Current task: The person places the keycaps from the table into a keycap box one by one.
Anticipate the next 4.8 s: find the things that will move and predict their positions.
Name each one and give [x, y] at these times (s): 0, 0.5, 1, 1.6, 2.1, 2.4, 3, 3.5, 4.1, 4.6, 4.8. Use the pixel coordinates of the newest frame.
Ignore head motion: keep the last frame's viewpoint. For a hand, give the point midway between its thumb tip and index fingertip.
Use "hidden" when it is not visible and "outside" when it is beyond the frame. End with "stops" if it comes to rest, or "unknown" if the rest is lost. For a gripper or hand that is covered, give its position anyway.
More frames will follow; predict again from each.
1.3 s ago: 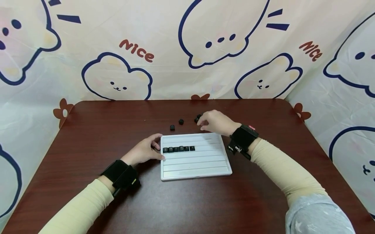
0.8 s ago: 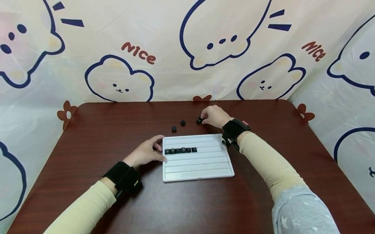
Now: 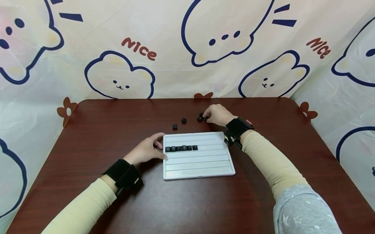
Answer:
black keycap: [206, 118] [208, 120] [209, 120] [209, 120] [209, 120] [209, 119] [210, 119] [210, 121] [210, 125] [208, 131] [205, 136]
right hand: [211, 119] [214, 121] [212, 122] [212, 121] [214, 122] [212, 121] [213, 121] [214, 122] [214, 127] [213, 133] [213, 134]

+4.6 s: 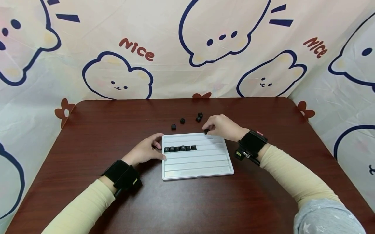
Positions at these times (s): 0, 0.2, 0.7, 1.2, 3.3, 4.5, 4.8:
black keycap: [206, 131] [204, 136] [203, 136] [203, 136] [205, 134] [206, 140] [204, 142]
right hand: [212, 132] [211, 134] [209, 136] [209, 136] [207, 138] [210, 143] [208, 145]

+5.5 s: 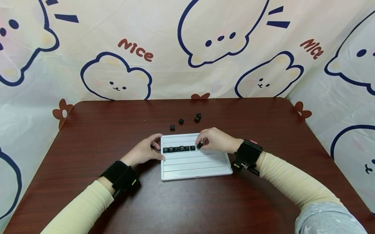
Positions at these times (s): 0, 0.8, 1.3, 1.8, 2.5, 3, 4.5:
right hand: [205, 148] [203, 149] [203, 149] [204, 149] [205, 148] [208, 135] [204, 114]

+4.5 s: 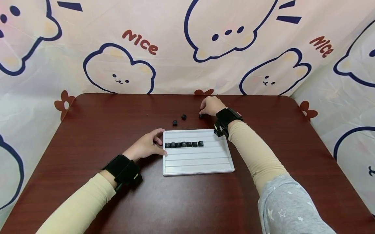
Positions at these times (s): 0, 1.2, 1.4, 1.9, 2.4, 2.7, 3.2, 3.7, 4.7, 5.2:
black keycap: hidden [205, 113] [206, 114] [207, 116] [208, 118] [209, 120] [208, 123] [208, 129] [210, 136] [207, 141]
right hand: [207, 111] [209, 112] [210, 113] [212, 114] [212, 116] [213, 118] [212, 121] [212, 128] [214, 139] [212, 145]

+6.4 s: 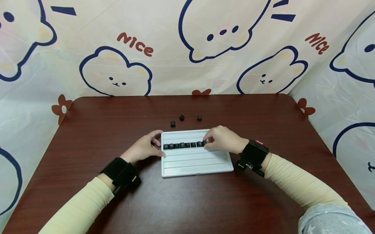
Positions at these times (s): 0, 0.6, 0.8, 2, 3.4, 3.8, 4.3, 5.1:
black keycap: [200, 118] [200, 118] [200, 118] hidden [203, 120] [204, 121] [205, 124] [207, 129]
right hand: [211, 145] [211, 142] [211, 137] [203, 117] [208, 122] [209, 123] [210, 127] [213, 131]

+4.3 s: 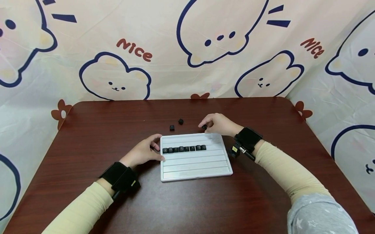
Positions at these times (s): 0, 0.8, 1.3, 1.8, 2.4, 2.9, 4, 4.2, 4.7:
black keycap: [204, 127] [206, 133] [208, 139] [209, 144] stops
right hand: [209, 130] [211, 134] [214, 140] [215, 146] [214, 149] [213, 148] [193, 122] [190, 121] [185, 123]

